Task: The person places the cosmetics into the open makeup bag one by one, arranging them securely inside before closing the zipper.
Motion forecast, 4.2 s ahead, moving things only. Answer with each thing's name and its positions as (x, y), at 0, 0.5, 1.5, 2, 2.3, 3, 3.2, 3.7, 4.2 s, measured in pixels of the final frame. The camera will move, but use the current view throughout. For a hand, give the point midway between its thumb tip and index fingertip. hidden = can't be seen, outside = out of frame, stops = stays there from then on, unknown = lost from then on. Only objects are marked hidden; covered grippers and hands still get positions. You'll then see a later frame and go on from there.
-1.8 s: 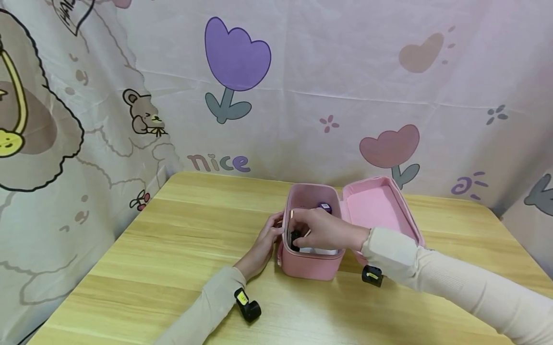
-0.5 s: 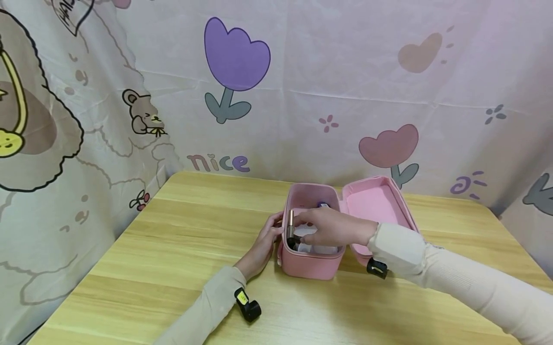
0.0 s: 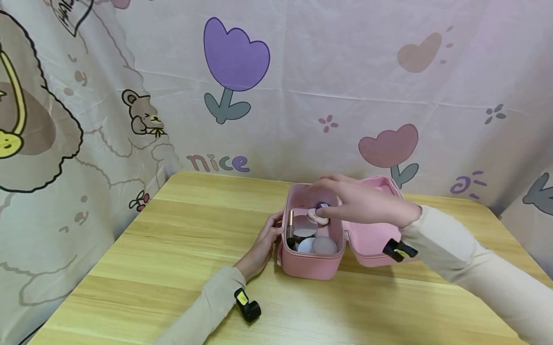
right hand: (309, 202) (356, 196) (423, 209) (415, 231) (411, 232) (405, 231) (404, 226) (393, 218) (378, 212)

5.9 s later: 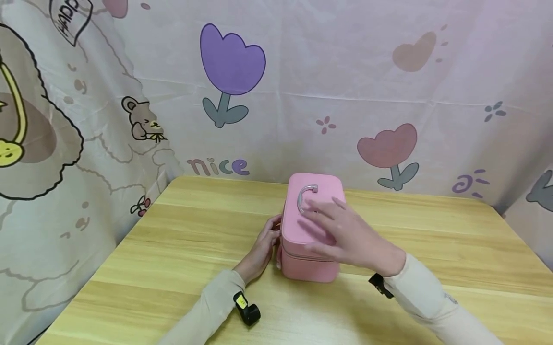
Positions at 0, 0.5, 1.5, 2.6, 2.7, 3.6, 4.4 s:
pink makeup case: (312, 232) (314, 231) (323, 226) (324, 226) (325, 227) (325, 227) (323, 232)
left hand: (279, 225) (278, 222) (289, 208) (299, 229) (299, 229) (303, 234) (315, 245)
right hand: (301, 230) (350, 234) (338, 256) (334, 266) (332, 267) (322, 275) (334, 289)

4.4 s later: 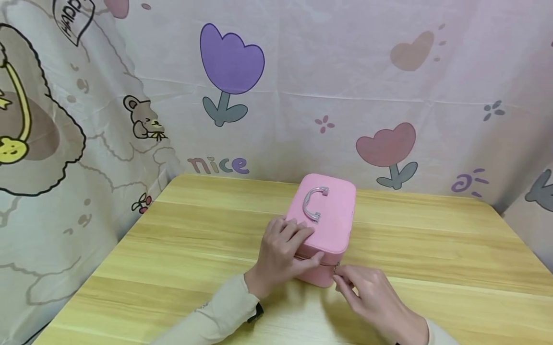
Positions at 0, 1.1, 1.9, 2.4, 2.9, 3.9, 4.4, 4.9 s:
pink makeup case: (321, 229) (319, 233) (322, 233) (323, 235) (325, 236) (324, 237) (320, 239) (321, 241)
left hand: (312, 242) (289, 236) (294, 244) (296, 248) (301, 251) (295, 226) (290, 233) (295, 241)
right hand: (330, 285) (351, 297) (356, 294) (345, 295) (333, 298) (331, 304) (345, 304) (349, 312)

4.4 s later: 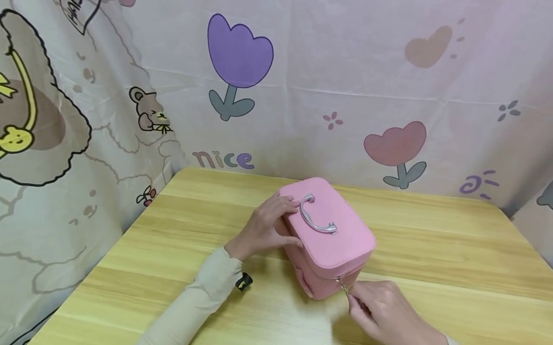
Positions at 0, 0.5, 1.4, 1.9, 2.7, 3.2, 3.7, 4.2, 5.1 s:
pink makeup case: (327, 238) (328, 240) (330, 241) (328, 242) (326, 241) (327, 244) (332, 245) stops
left hand: (296, 231) (301, 239) (316, 253) unknown
right hand: (352, 304) (356, 313) (343, 302) (351, 308) (383, 292) (382, 290) (352, 296) (327, 312) (359, 308)

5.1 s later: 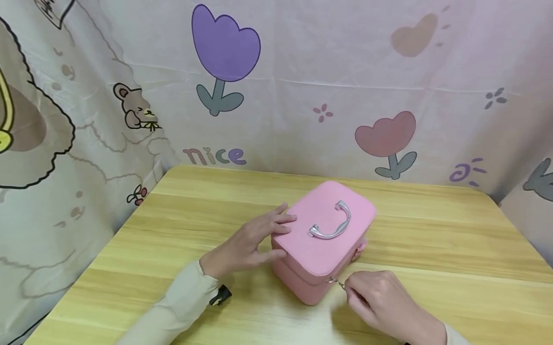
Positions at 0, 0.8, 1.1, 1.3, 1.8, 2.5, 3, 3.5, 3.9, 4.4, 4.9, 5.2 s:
pink makeup case: (322, 241) (324, 238) (323, 237) (322, 238) (322, 234) (325, 232) (323, 233) (320, 233) (321, 233) (318, 228) stops
left hand: (284, 246) (299, 252) (300, 245) (294, 229) (291, 233) (296, 241) (305, 248) (309, 247) (285, 223) (289, 226) stops
right hand: (351, 298) (341, 312) (352, 306) (362, 306) (373, 299) (361, 294) (345, 301) (346, 301) (355, 303) (365, 287) (340, 282) (330, 278)

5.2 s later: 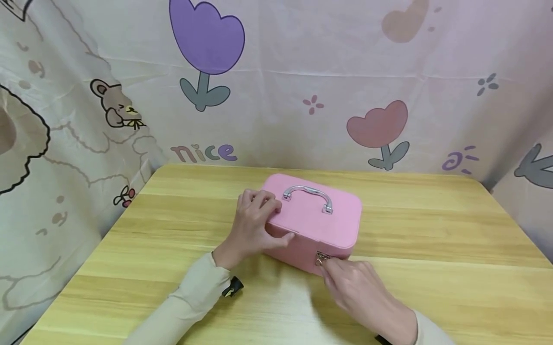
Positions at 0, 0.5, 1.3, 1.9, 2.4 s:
left hand: (281, 225) (281, 229) (273, 220) (275, 203) unknown
right hand: (323, 277) (355, 218) (343, 230) (342, 207) unknown

